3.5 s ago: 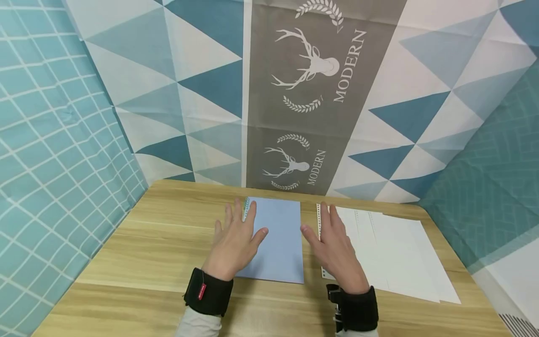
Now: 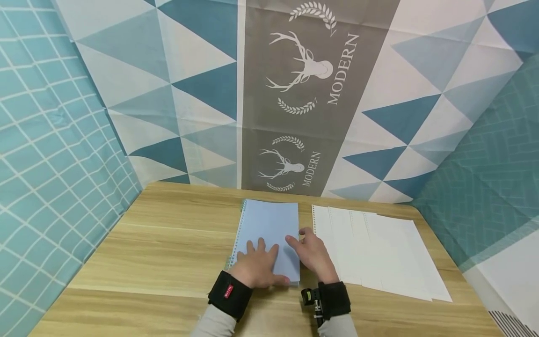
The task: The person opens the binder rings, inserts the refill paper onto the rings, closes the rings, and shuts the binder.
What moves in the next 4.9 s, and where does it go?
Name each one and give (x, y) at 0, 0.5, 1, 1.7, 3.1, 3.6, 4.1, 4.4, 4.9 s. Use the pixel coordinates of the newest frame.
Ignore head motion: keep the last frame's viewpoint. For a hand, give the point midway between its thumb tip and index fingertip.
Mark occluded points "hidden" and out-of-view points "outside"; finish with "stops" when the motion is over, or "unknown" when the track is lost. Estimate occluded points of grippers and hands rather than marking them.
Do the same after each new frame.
right hand: (289, 237) (290, 235) (297, 234) (294, 244) (292, 257) (290, 257) stops

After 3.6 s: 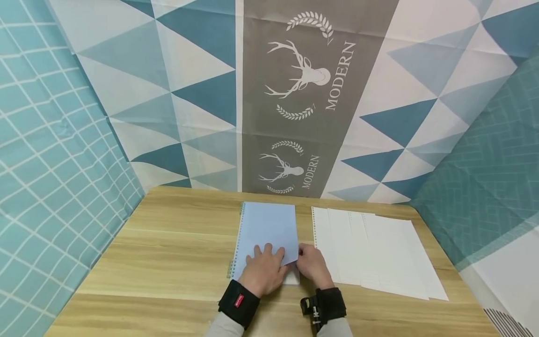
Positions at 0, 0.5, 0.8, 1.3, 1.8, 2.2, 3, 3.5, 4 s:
light blue ring binder notebook: (266, 242) (266, 242) (266, 241) (267, 241) (266, 239) (265, 239) (264, 239) (259, 239) (252, 238)
left hand: (281, 263) (279, 265) (278, 267) (279, 263) (278, 244) (280, 241) (242, 221) (221, 217) (202, 217)
right hand: (290, 259) (287, 257) (286, 256) (287, 258) (286, 254) (274, 257) (272, 266) stops

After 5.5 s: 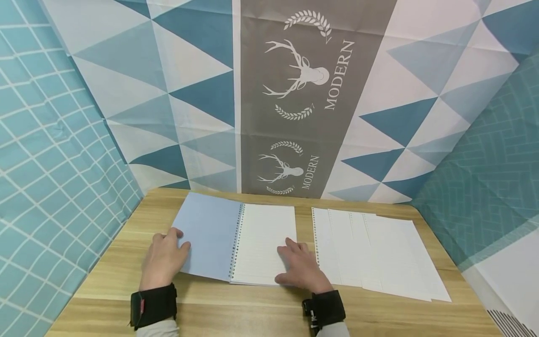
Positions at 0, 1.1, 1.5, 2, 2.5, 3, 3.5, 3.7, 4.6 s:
left hand: (176, 241) (175, 251) (175, 253) unknown
right hand: (272, 267) (272, 267) (272, 267) (272, 267) (271, 265) (234, 285) stops

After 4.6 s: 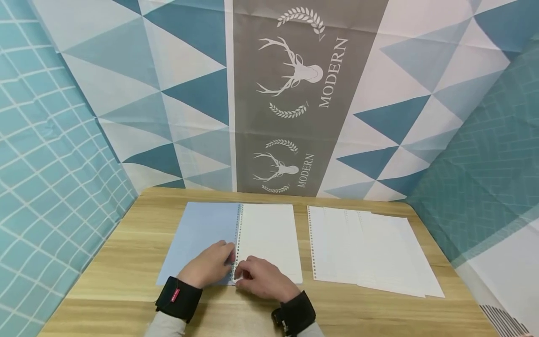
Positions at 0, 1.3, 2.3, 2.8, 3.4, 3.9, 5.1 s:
left hand: (224, 267) (222, 278) (222, 277) (223, 274) (224, 275) (224, 268) (227, 264)
right hand: (230, 284) (229, 275) (230, 278) (229, 275) (229, 276) (228, 275) (230, 271)

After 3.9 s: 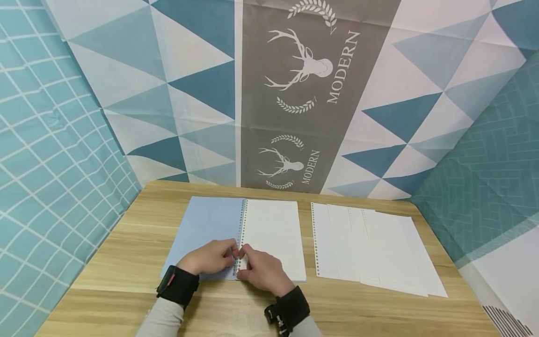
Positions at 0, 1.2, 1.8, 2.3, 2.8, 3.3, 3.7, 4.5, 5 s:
right hand: (232, 270) (234, 266) (239, 263) (239, 261) (233, 265) (232, 268) stops

